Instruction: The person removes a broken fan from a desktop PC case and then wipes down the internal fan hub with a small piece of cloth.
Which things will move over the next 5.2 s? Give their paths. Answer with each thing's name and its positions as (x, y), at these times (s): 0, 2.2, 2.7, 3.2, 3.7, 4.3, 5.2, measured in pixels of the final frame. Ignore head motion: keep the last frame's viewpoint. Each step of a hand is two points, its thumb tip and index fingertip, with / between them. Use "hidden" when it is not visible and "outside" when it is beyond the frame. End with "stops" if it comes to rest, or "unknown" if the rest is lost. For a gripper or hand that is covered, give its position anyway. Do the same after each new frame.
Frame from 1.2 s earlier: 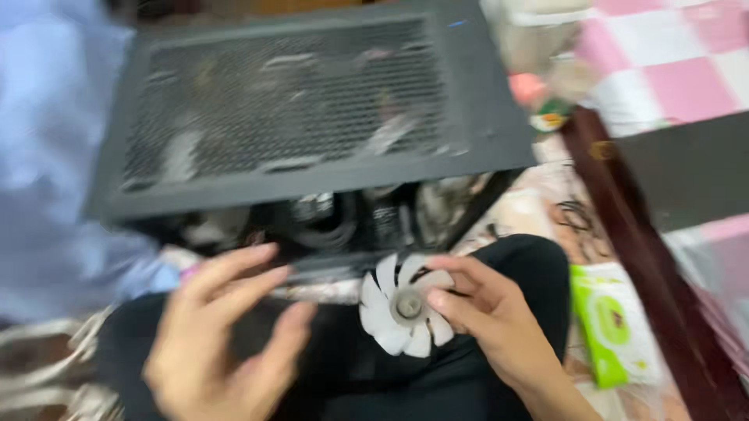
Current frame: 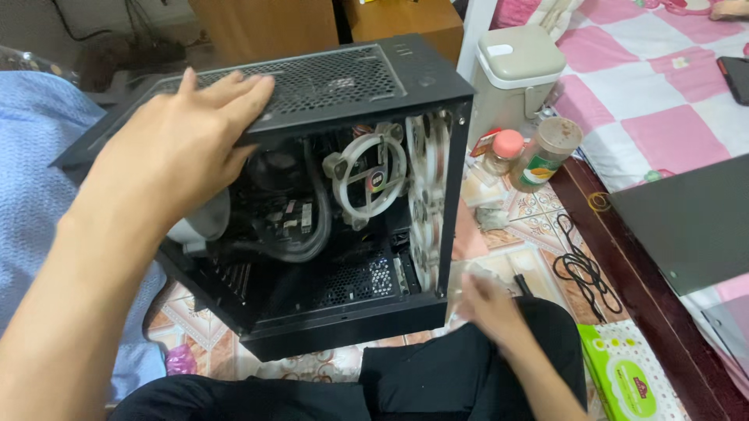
black PC case: (298, 205) (310, 213) (312, 220) (323, 233) (334, 231) stops
round white fan frame with motor hub: (369, 175) (369, 175) (369, 175) (369, 175) (234, 247) (200, 259) (216, 251)
right hand: (463, 275)/(459, 302) (257, 81)/(313, 86) (263, 103)/(306, 101) (269, 115)/(310, 116) (261, 220)/(295, 221) (225, 275)/(251, 262) (272, 247)/(276, 221)

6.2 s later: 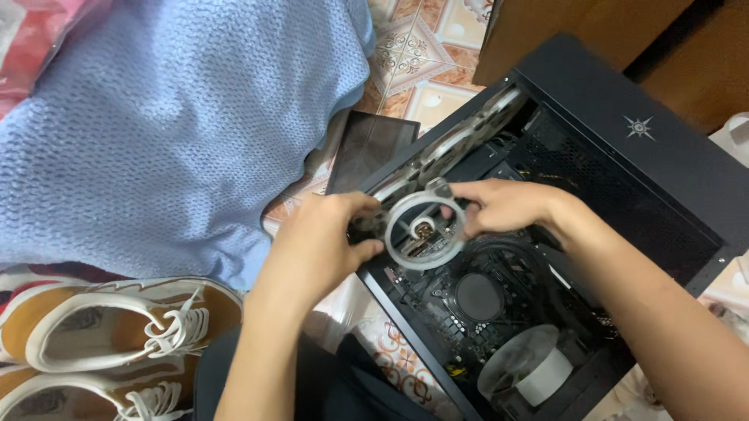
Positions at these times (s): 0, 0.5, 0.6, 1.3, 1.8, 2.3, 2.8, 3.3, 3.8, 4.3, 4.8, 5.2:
left hand: (375, 249)/(379, 212) (391, 256)/(386, 240) (397, 253)/(385, 243) (408, 269)/(391, 267) (413, 290)/(398, 291) (420, 300)/(400, 279) (435, 294)/(400, 291) (417, 289)/(400, 284) (435, 259)/(396, 262) (408, 270)/(410, 222) (410, 257)/(399, 240) (408, 249)/(404, 233)
right hand: (465, 231)/(440, 203) (466, 244)/(452, 228) (464, 240)/(454, 227) (455, 219)/(456, 224) (451, 218)/(450, 213) (452, 212)/(459, 218) (457, 212)/(455, 206) (457, 214)/(451, 202) (456, 219)/(450, 205) (461, 232)/(456, 213) (464, 232)/(466, 227) (446, 255)/(428, 237)

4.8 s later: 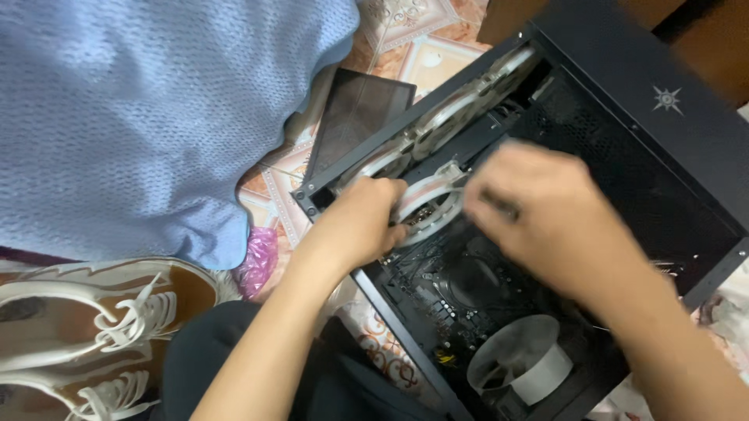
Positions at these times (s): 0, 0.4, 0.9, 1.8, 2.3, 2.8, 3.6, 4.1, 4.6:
left hand: (403, 239)/(392, 220) (401, 231)/(397, 211) (391, 225)/(390, 209) (391, 230)/(392, 211) (394, 231)/(392, 212) (387, 230)/(391, 209) (386, 226)/(391, 202) (388, 228)/(396, 195) (398, 227)/(402, 185)
right hand: (467, 215)/(470, 209) (443, 238)/(424, 217) (447, 234)/(422, 210) (431, 233)/(440, 233) (432, 238)/(438, 242) (428, 231)/(433, 225) (433, 221)/(436, 223) (479, 249)/(475, 246) (495, 281)/(478, 262)

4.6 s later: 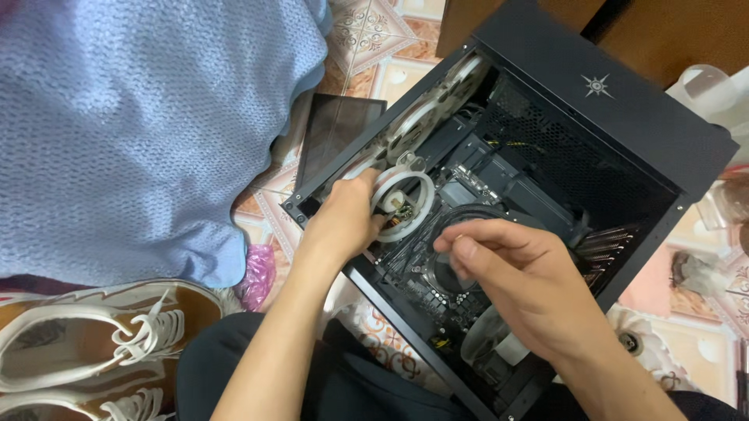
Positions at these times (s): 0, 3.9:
black PC case: (509, 205) (493, 208)
left hand: (380, 222)/(380, 185) (398, 207)/(383, 175)
right hand: (461, 249)/(446, 236) (672, 312)/(664, 308)

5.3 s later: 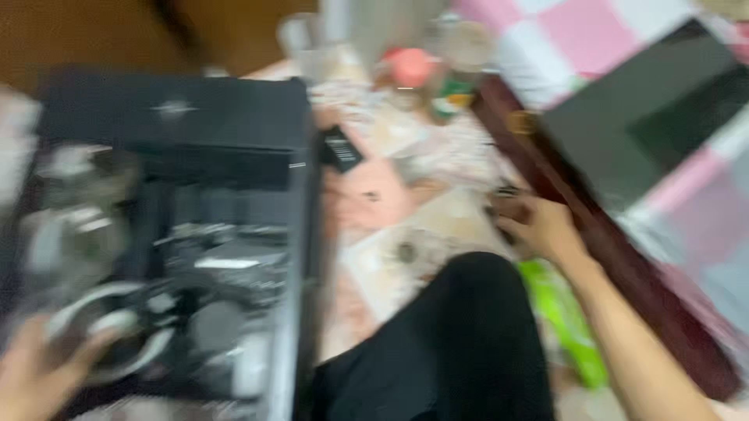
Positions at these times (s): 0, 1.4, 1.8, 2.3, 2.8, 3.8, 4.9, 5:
black PC case: (170, 251) (224, 235) (234, 230) (214, 250) (208, 246) stops
round white fan frame with motor hub: (111, 331) (102, 284) (114, 279) (90, 333) (90, 317) (91, 328) (67, 332) (62, 338)
left hand: (121, 325)/(108, 328) (121, 308)/(105, 289) (128, 304)/(119, 287) (68, 321)/(78, 304) (69, 300)/(66, 244) (72, 298)/(96, 266) (55, 318)/(46, 293) (52, 326)/(33, 299)
right hand: (498, 221)/(497, 203) (258, 157)/(273, 155) (218, 205)/(230, 197) (381, 212)/(384, 210) (414, 226)/(414, 217) (391, 246)/(391, 238) (380, 260)/(382, 259) (378, 263)/(376, 258)

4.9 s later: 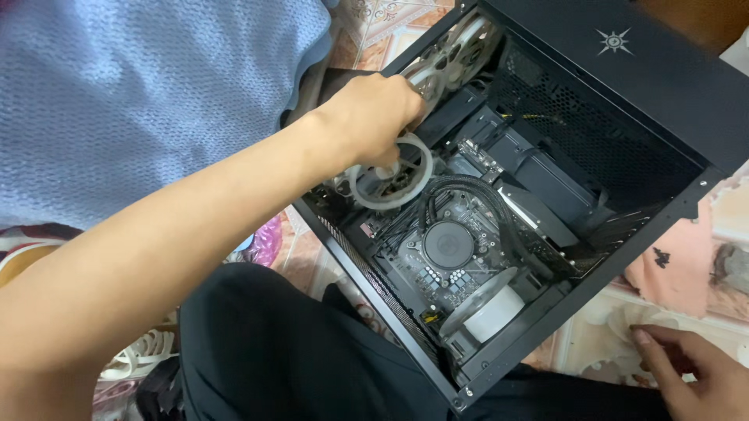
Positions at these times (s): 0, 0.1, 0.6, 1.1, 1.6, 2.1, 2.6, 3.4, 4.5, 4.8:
round white fan frame with motor hub: (390, 171) (388, 173) (367, 171) (370, 192) (379, 206) (357, 214) (349, 189) (372, 195) (377, 188) (384, 183)
left hand: (384, 152)/(393, 130) (382, 157)/(387, 129) (347, 159)/(343, 151) (400, 220)/(361, 204) (405, 265)/(391, 210) (267, 256)/(264, 216) (260, 259)/(270, 233) (267, 111)/(256, 91) (290, 92)/(296, 79) (275, 87)/(283, 78)
right hand: (637, 334)/(634, 332) (636, 336)/(634, 328) (634, 336)/(629, 331) (687, 305)/(677, 305) (347, 188)/(370, 173) (347, 205)/(364, 174) (391, 187)/(356, 183) (404, 233)/(407, 239) (369, 195)/(365, 188) (398, 157)/(390, 168)

